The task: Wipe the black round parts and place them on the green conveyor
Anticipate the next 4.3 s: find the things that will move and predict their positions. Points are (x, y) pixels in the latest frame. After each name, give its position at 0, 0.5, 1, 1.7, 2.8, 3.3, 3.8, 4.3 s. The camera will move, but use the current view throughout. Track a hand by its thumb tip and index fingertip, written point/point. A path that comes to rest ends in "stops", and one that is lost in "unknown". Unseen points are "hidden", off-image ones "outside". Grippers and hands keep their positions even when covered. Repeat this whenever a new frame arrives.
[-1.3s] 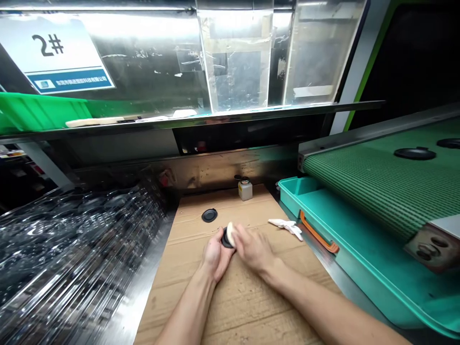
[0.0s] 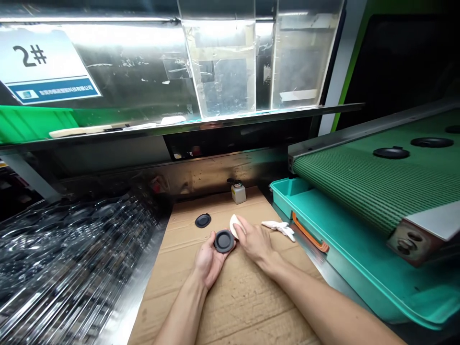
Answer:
white half-round sponge pad: (234, 226) (241, 223) (230, 244) (237, 229) (226, 240) (235, 230) (244, 224) (243, 225)
left hand: (217, 232)/(226, 229) (215, 234)/(223, 226) (214, 228)/(226, 225) (214, 230)/(226, 229) (216, 230)/(231, 227) (217, 229)/(232, 226) (237, 241)/(219, 220) (242, 245)/(223, 220)
right hand: (237, 230)/(238, 219) (244, 222)/(244, 215) (229, 240)/(223, 237) (240, 225)/(237, 220) (229, 235)/(228, 228) (238, 229)/(240, 218) (247, 222)/(247, 215) (247, 222)/(246, 216)

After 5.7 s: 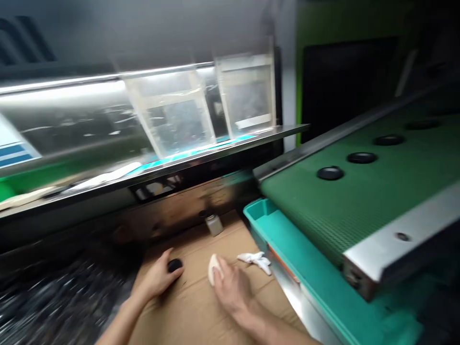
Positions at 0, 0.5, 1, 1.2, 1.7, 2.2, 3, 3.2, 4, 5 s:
black round part: (330, 173) (330, 173) (240, 214) (193, 277) (193, 291) (195, 290) (194, 291) (195, 289) (199, 292) (186, 288)
white half-round sponge pad: (214, 269) (214, 271) (214, 272) (214, 272) (195, 290) (196, 282) (200, 300) (193, 303) (203, 287) (222, 288)
left hand: (180, 268)/(172, 250) (336, 160)/(319, 152) (249, 210)/(247, 207) (196, 274)/(193, 265) (179, 286)/(192, 277) (186, 286)/(194, 276) (183, 286)/(191, 279) (184, 287)/(191, 279) (190, 287)/(198, 280) (174, 287)/(182, 278)

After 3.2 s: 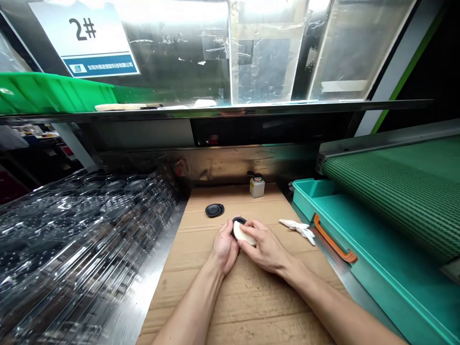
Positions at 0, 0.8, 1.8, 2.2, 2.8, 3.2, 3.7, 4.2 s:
black round part: (239, 227) (242, 231) (229, 224) (231, 225) (234, 233) (240, 231) stops
white half-round sponge pad: (243, 234) (251, 226) (268, 233) (268, 233) (236, 231) (245, 223) (244, 243) (252, 239)
left hand: (234, 220)/(240, 217) (239, 222)/(246, 220) (222, 218)/(229, 214) (221, 218)/(227, 214) (230, 220)/(238, 215) (233, 222)/(239, 220) (238, 223)/(244, 221) (237, 223)/(243, 221)
right hand: (245, 241)/(240, 235) (246, 234)/(245, 220) unknown

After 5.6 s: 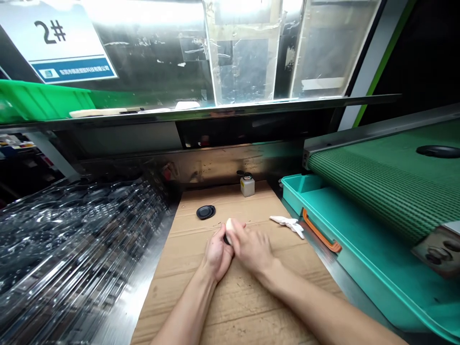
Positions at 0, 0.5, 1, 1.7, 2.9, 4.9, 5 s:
black round part: (228, 237) (231, 232) (232, 231) (231, 233) (243, 235) hidden hidden
black round part: (438, 151) (438, 151) (438, 151) (438, 151) (438, 151) (395, 142) (312, 172)
white half-round sponge pad: (230, 229) (242, 239) (236, 242) (244, 217) (248, 219) hidden hidden
left hand: (227, 223)/(236, 220) (225, 222)/(234, 219) (229, 223)/(237, 223) (225, 223)/(234, 221) (256, 245)/(241, 216) (366, 159)/(353, 148) (299, 182)/(286, 175)
right hand: (233, 229)/(238, 216) (242, 228)/(238, 226) (241, 232)/(236, 233) (246, 219)/(246, 209) (253, 219)/(252, 215) unknown

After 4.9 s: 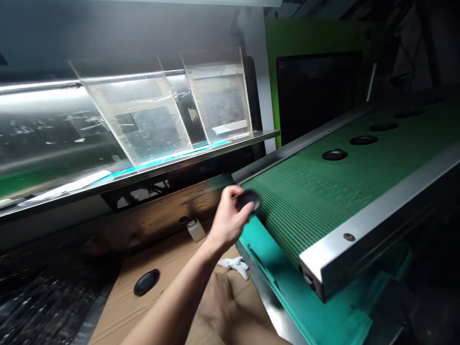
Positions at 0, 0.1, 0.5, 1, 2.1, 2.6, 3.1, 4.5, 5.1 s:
black round part: (248, 202) (198, 243) (152, 316) (131, 343) (158, 328) (155, 328) (164, 325) (160, 321) (157, 327)
white half-round sponge pad: hidden hidden (186, 280) (170, 305) (182, 283) (174, 333) (181, 308) (179, 293) (191, 285)
left hand: (254, 206)/(246, 195) (209, 241)/(203, 231) (164, 300)/(172, 291) (152, 309)/(162, 301) (163, 304)/(173, 295) (164, 305)/(173, 298) (168, 303)/(177, 297) (165, 304)/(175, 293) (159, 306)/(172, 295)

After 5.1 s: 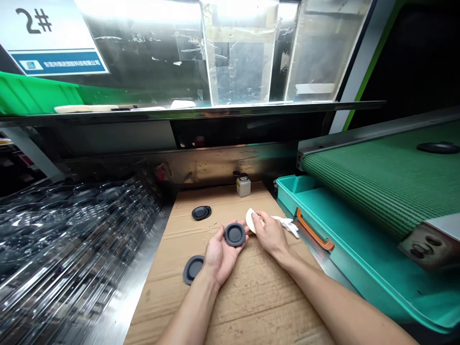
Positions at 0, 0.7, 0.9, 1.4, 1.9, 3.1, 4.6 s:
black round part: (235, 235) (234, 235) (236, 234) (232, 231) (243, 234) (226, 228) (225, 233)
white half-round sponge pad: (251, 220) (242, 248) (244, 237) (249, 228) (248, 222) (252, 238) (231, 227)
crumpled white cloth: (287, 225) (287, 225) (287, 225) (287, 225) (287, 225) (256, 219) (274, 231)
left hand: (225, 225)/(235, 221) (229, 226)/(235, 223) (229, 226)/(236, 222) (233, 226)/(229, 215) (257, 245)/(228, 213) (217, 222)/(228, 221) (222, 224)/(231, 221)
right hand: (255, 215)/(254, 213) (241, 237)/(237, 239) (244, 232)/(238, 233) (251, 220)/(248, 219) (250, 222)/(247, 221) (256, 221)/(252, 215) (234, 238)/(230, 227)

